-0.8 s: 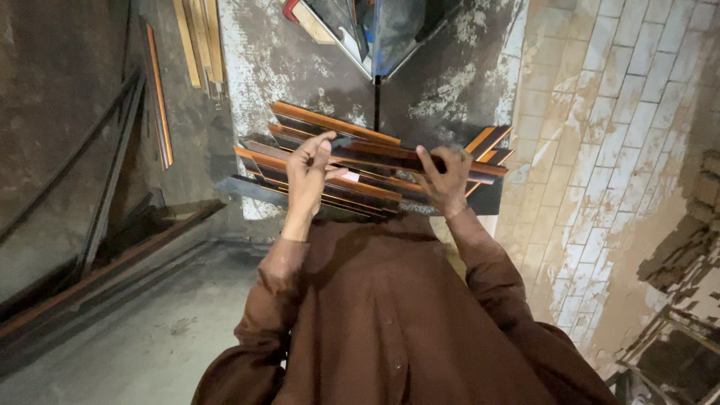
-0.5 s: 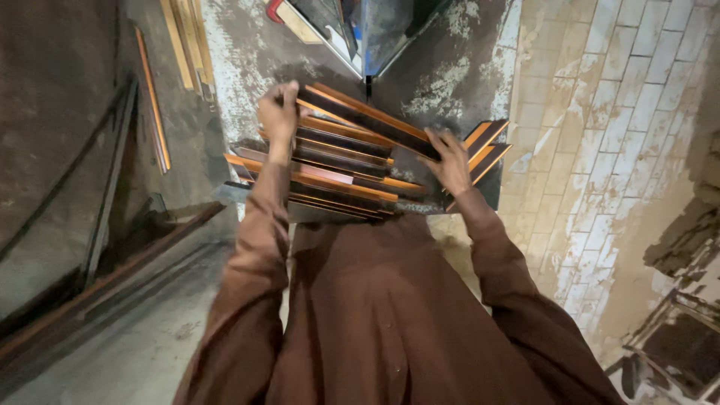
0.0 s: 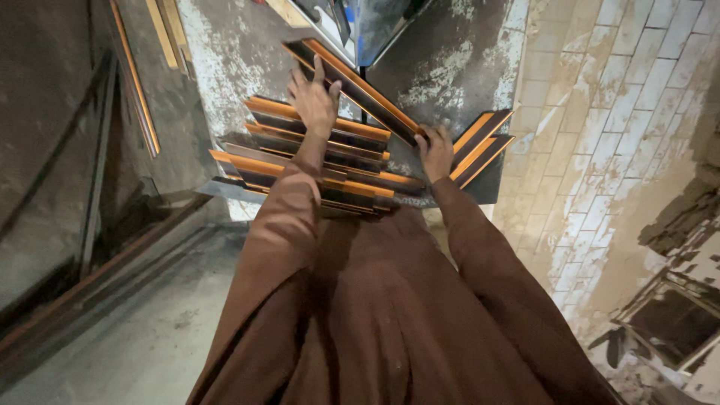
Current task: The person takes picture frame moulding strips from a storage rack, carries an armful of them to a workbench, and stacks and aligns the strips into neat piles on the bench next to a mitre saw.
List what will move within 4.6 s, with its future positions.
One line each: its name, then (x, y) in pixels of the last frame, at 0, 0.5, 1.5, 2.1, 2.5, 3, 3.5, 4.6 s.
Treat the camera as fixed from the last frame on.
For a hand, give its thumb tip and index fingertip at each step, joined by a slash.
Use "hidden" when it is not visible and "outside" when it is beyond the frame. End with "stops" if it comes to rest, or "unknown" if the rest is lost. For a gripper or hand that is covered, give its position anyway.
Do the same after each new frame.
dark brown and orange moulding strip: (356, 90) (352, 87) (349, 83) (348, 78) (348, 76) (331, 58) (325, 79) (364, 154)
short brown and orange moulding piece: hidden hidden hidden hidden hidden (408, 112) (425, 142) (393, 159)
left hand: (347, 69)/(316, 28) (354, 65)/(320, 20) (337, 66)/(324, 14) (335, 54)/(323, 4) (332, 45)/outside (322, 52)/(318, 11) (300, 64)/(308, 46) (340, 159)/(316, 138)
right hand: (408, 120)/(415, 106) (404, 131)/(411, 122) (401, 122)/(406, 120) (400, 118)/(406, 112) (397, 115)/(405, 108) (417, 119)/(424, 107) (441, 134)/(442, 132) (393, 180)/(401, 140)

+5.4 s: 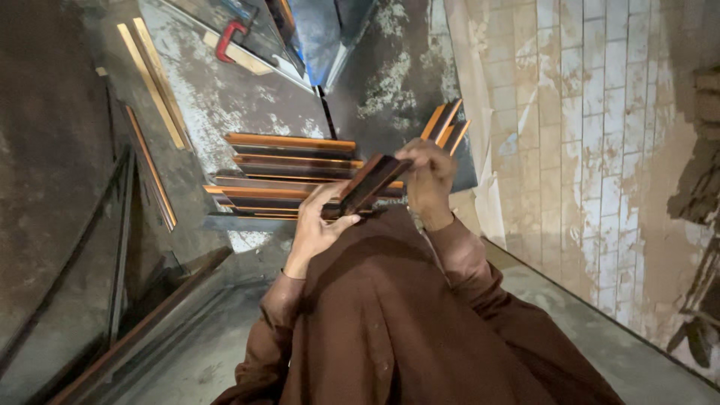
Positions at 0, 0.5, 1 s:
dark brown and orange moulding strip: (366, 186) (381, 179) (451, 163)
short brown and orange moulding piece: (380, 180) (399, 177) (438, 163)
left hand: (356, 217)/(345, 184) (383, 211)/(366, 188) (403, 203)/(406, 182)
right hand: (423, 154)/(413, 151) (408, 161)/(423, 142) (435, 162)/(451, 157)

